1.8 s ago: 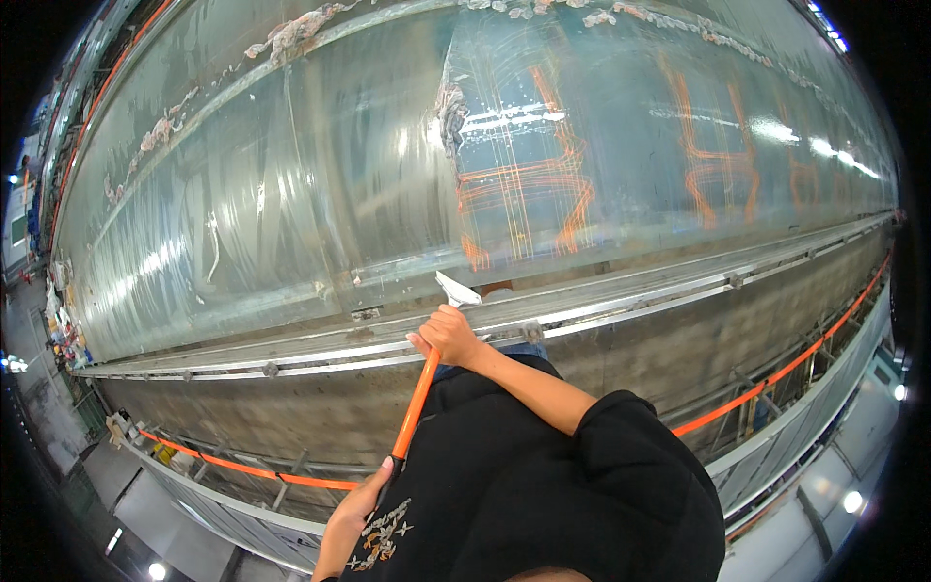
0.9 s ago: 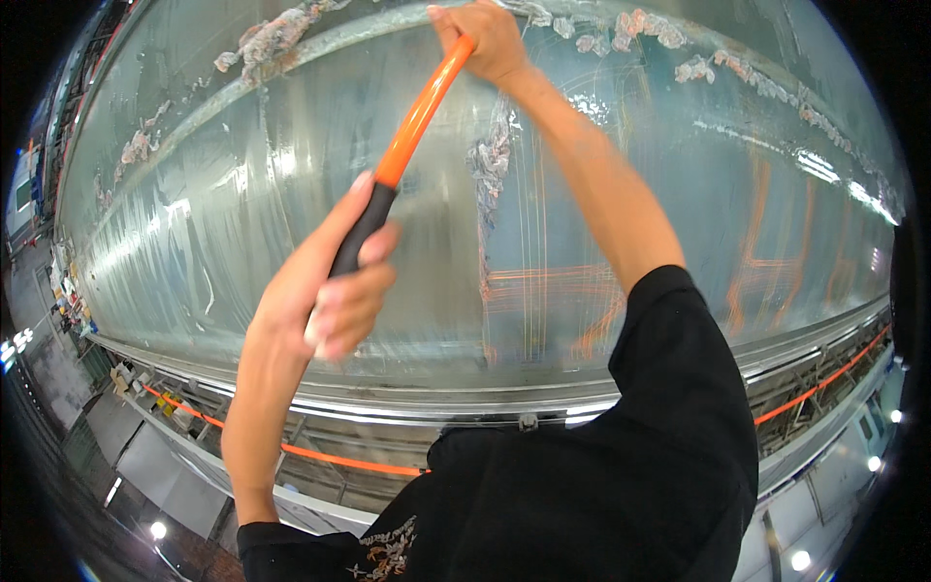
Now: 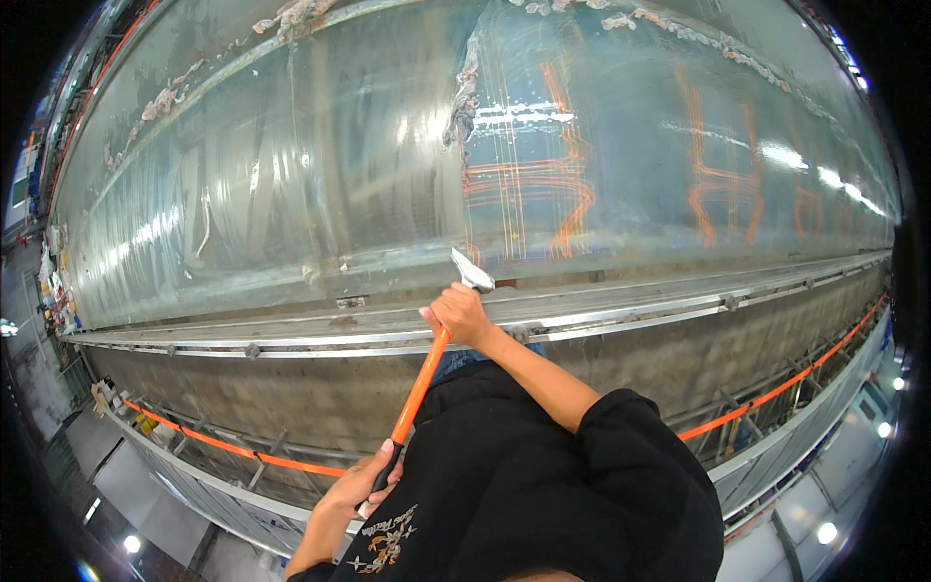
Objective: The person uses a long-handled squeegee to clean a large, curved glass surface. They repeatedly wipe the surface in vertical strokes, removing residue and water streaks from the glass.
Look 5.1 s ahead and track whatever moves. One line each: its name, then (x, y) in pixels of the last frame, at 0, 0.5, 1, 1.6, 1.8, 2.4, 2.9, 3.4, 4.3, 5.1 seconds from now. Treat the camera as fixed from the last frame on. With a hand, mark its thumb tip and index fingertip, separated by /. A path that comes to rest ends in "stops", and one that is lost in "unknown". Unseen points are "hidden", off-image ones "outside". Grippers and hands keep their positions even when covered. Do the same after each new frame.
orange long-handled squeegee: (419, 391) (383, 165) (425, 93) (409, 393) (421, 357) (412, 87) (403, 282) (436, 369) (463, 40) (403, 369)
left hand: (388, 440)/(393, 482) (327, 218)/(329, 273) (396, 108)/(407, 143) (371, 436)/(376, 476) (380, 408)/(391, 460) (369, 100)/(368, 131) (375, 333)/(386, 382) (400, 429)/(416, 453) (437, 46)/(443, 75) (351, 423)/(355, 449)
right hand: (423, 310)/(446, 320) (396, 100)/(418, 118) (429, 42)/(439, 47) (416, 315)/(440, 325) (424, 286)/(450, 293) (431, 25)/(450, 42) (402, 211)/(426, 208) (435, 295)/(462, 298) outside/(475, 6) (428, 313)/(456, 307)

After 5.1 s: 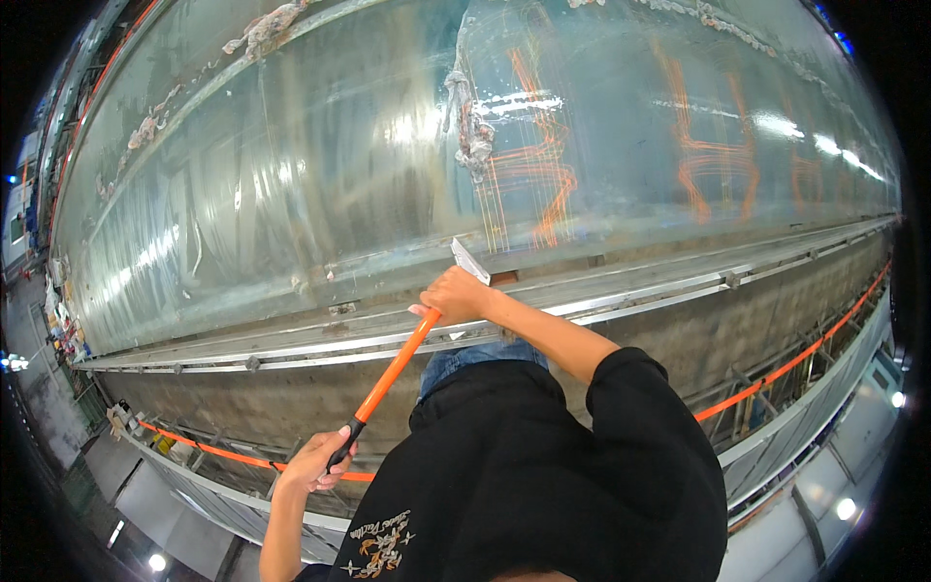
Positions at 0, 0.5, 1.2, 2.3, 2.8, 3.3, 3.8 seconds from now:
orange long-handled squeegee: (393, 372) (367, 163) (271, 346) (286, 350) (337, 277) (341, 284) (382, 349)
left hand: (345, 429)/(351, 454) (305, 221)/(319, 266) (210, 390)/(218, 415) (230, 388)/(231, 409) (268, 318)/(269, 344) (274, 319)/(271, 346) (322, 401)/(330, 424)
right hand: (416, 314)/(444, 306) (388, 101)/(406, 103) (312, 309)/(329, 305) (338, 317)/(325, 309) (398, 239)/(392, 231) (395, 239)/(415, 247) (417, 292)/(445, 297)

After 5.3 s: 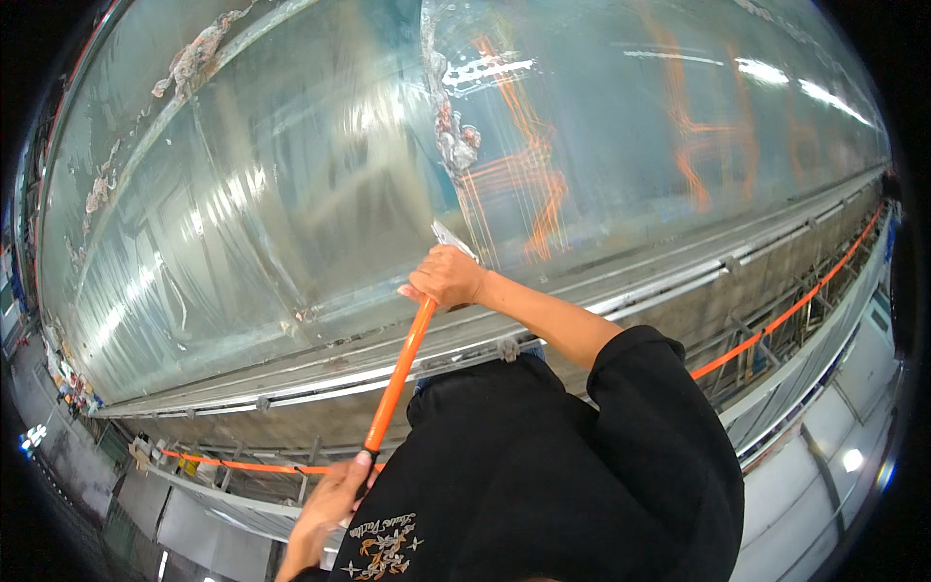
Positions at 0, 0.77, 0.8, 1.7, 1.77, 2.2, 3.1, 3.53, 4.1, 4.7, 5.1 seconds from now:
orange long-handled squeegee: (399, 378) (318, 101) (320, 153) (379, 264) (350, 224) (339, 196) (408, 328) (292, 68) (430, 406) (429, 289) (375, 25)
left hand: (365, 450)/(375, 474) (261, 142)/(274, 196) (266, 199)/(285, 257) (348, 370)/(360, 426) (312, 327)/(323, 391) (303, 261)/(323, 319) (381, 429)/(384, 479) (222, 92)/(210, 151) (423, 470)/(442, 497) (415, 397)/(425, 448) (337, 41)/(333, 87)
right hand: (405, 289)/(437, 284) (338, 26)/(372, 34) (333, 63)/(368, 67) (372, 173)/(409, 170) (354, 136)/(391, 132) (341, 99)/(379, 98) (404, 232)/(438, 233) (344, 11)/(370, 17) (412, 329)/(435, 312) (409, 191)/(442, 192) outside

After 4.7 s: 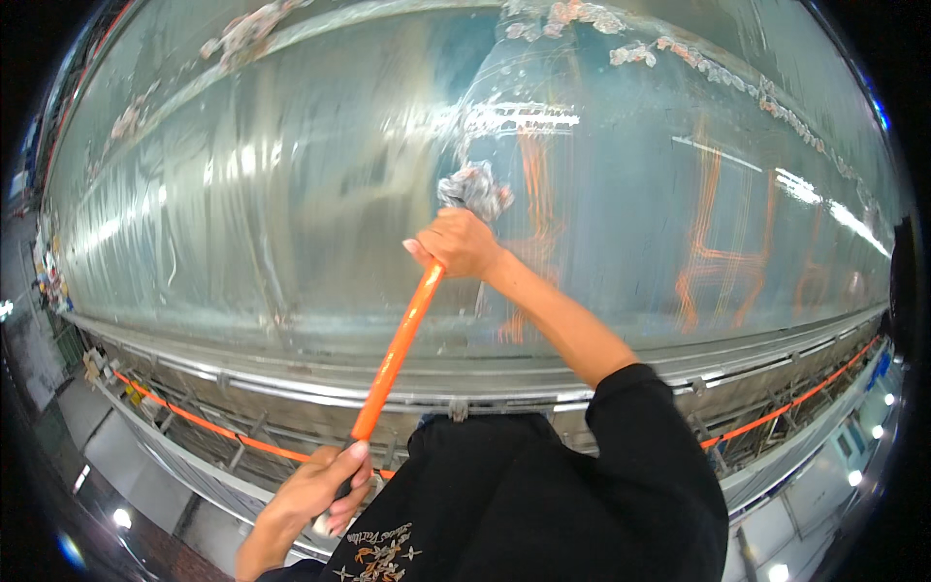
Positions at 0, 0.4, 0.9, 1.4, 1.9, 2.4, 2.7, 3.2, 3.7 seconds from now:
orange long-handled squeegee: (397, 352) (421, 74) (357, 388) (393, 436) (371, 296) (414, 283) (379, 430) (515, 43) (420, 69)
left hand: (358, 445)/(355, 487) (371, 97)/(350, 159) (335, 455)/(344, 487) (364, 487)/(359, 517) (329, 354)/(325, 421) (386, 339)/(392, 382) (360, 473)/(362, 501) (491, 60)/(479, 116) (386, 202)/(353, 228)
right hand: (408, 246)/(439, 255) (462, 3)/(490, 20) (366, 315)/(384, 297) (394, 388)/(422, 381) (386, 204)/(424, 207) (415, 192)/(442, 192) (375, 360)/(399, 367) outside/(540, 7) (533, 70)/outside

